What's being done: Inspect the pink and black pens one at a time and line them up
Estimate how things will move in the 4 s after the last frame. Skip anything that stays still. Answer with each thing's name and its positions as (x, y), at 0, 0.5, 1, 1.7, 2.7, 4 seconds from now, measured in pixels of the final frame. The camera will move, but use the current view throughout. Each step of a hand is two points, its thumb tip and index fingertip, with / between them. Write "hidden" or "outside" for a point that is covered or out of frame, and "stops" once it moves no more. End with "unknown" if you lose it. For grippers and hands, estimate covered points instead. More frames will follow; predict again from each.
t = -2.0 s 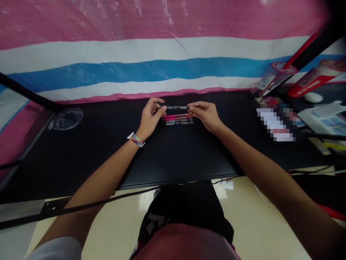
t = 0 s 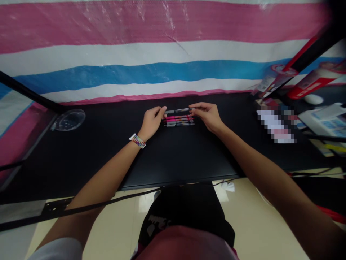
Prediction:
left hand: (167, 107)/(165, 117) (171, 112)/(165, 101) (165, 106)/(166, 110) (166, 107)/(166, 108) stops
right hand: (191, 111)/(190, 107) (191, 109)/(191, 107) (191, 110)/(190, 107) (191, 109)/(190, 106) (196, 107)/(189, 101) (199, 104)/(192, 100)

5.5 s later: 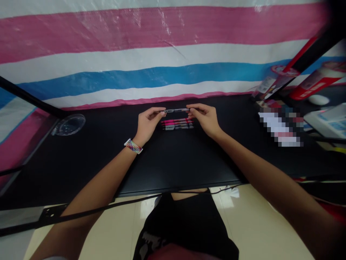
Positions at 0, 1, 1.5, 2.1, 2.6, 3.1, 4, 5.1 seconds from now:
black gel pen: (177, 110) (177, 117) (177, 119) (178, 118) (178, 122) stops
black gel pen: (178, 128) (178, 128) (178, 128) (178, 129) (179, 133) (177, 137) (178, 117) (178, 118)
left hand: (166, 113)/(166, 109) (162, 119)/(167, 118) (160, 118)/(167, 117) (165, 113)/(167, 107) (163, 117)/(169, 116) (160, 111)/(166, 114) (169, 119)/(171, 117) (169, 122)/(173, 117)
right hand: (190, 109)/(187, 107) (195, 119)/(184, 117) (193, 122)/(183, 118) (191, 116)/(187, 105) (190, 121)/(184, 112) (178, 138)/(177, 139) (191, 113)/(188, 115) (187, 114)/(187, 114)

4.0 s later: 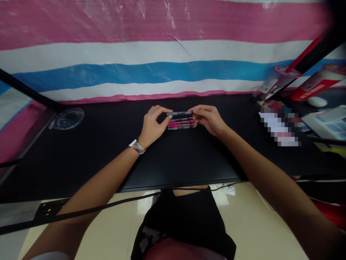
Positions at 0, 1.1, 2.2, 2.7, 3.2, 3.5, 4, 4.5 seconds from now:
black gel pen: (181, 113) (180, 114) (178, 110) (177, 110) (181, 106) (185, 105) (179, 111) (178, 110)
left hand: (171, 116)/(172, 114) (170, 119)/(174, 114) (166, 109)/(166, 110) (164, 108)/(161, 110) (162, 108)/(162, 106) (161, 108)/(161, 106) (166, 110)/(166, 119) (168, 113)/(166, 101)
right hand: (193, 110)/(189, 112) (189, 111)/(189, 111) (192, 108)/(191, 107) (192, 108)/(190, 107) (195, 107)/(195, 104) (199, 106)/(199, 103) (191, 111)/(190, 108) (191, 110)/(190, 108)

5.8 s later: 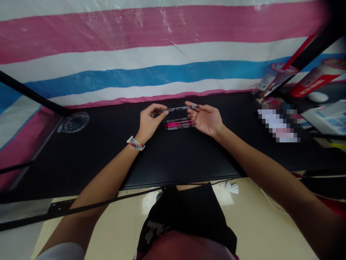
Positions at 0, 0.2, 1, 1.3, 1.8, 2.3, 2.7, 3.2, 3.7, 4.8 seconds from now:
black gel pen: (179, 108) (180, 109) (180, 109) (180, 108) (179, 112) (180, 117) stops
black gel pen: (180, 128) (180, 128) (180, 128) (180, 128) (180, 128) (180, 128) (180, 128) (180, 130) (184, 118) (177, 111)
left hand: (168, 112)/(166, 109) (169, 112)/(167, 109) (168, 111)/(166, 109) (169, 112)/(167, 110) (168, 116)/(168, 113) (166, 119)/(171, 117) (164, 118)/(170, 117) (163, 117)/(169, 114) (176, 120)/(176, 120) (171, 112)/(170, 113)
right hand: (197, 107)/(187, 104) (197, 106)/(187, 104) (195, 105)/(187, 105) (196, 104)/(187, 105) (192, 112)/(186, 110) (194, 116)/(188, 116) (194, 116)/(188, 117) (184, 132)/(181, 132) (184, 119)/(182, 116) (189, 111)/(187, 107)

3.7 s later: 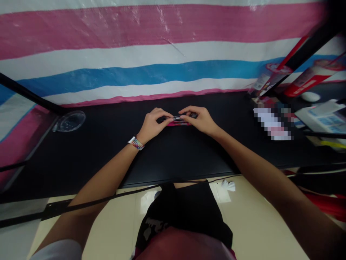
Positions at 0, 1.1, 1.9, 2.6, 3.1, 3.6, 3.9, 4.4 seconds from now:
black gel pen: (181, 117) (174, 110) (175, 109) (178, 105) (175, 109) stops
left hand: (173, 119)/(173, 119) (168, 112)/(167, 112) (164, 110)/(163, 107) (159, 107)/(160, 105) (161, 108)/(162, 118) (166, 112)/(162, 100) (166, 112)/(161, 100) (165, 112)/(165, 110)
right hand: (180, 118)/(179, 115) (186, 110)/(184, 106) (187, 107)/(186, 105) (192, 106)/(191, 102) (189, 109)/(187, 106) stops

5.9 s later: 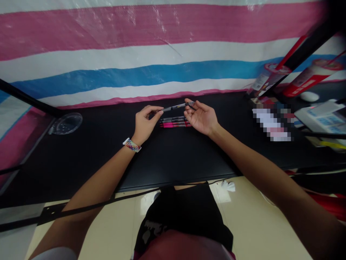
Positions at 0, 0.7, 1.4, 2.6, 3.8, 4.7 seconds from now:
black gel pen: (177, 106) (177, 107) (174, 112) (175, 115) (175, 115) hidden
pink gel pen: (176, 126) (176, 126) (176, 126) (176, 126) (176, 131) (177, 114)
left hand: (163, 111)/(164, 109) (162, 111)/(163, 109) (163, 113)/(163, 110) (160, 112)/(161, 105) (164, 111)/(165, 111) (167, 112)/(166, 121)
right hand: (193, 101)/(186, 101) (192, 102)/(185, 102) (187, 112)/(183, 111) (189, 110)/(183, 105) (177, 131)/(173, 132) (182, 115)/(182, 111)

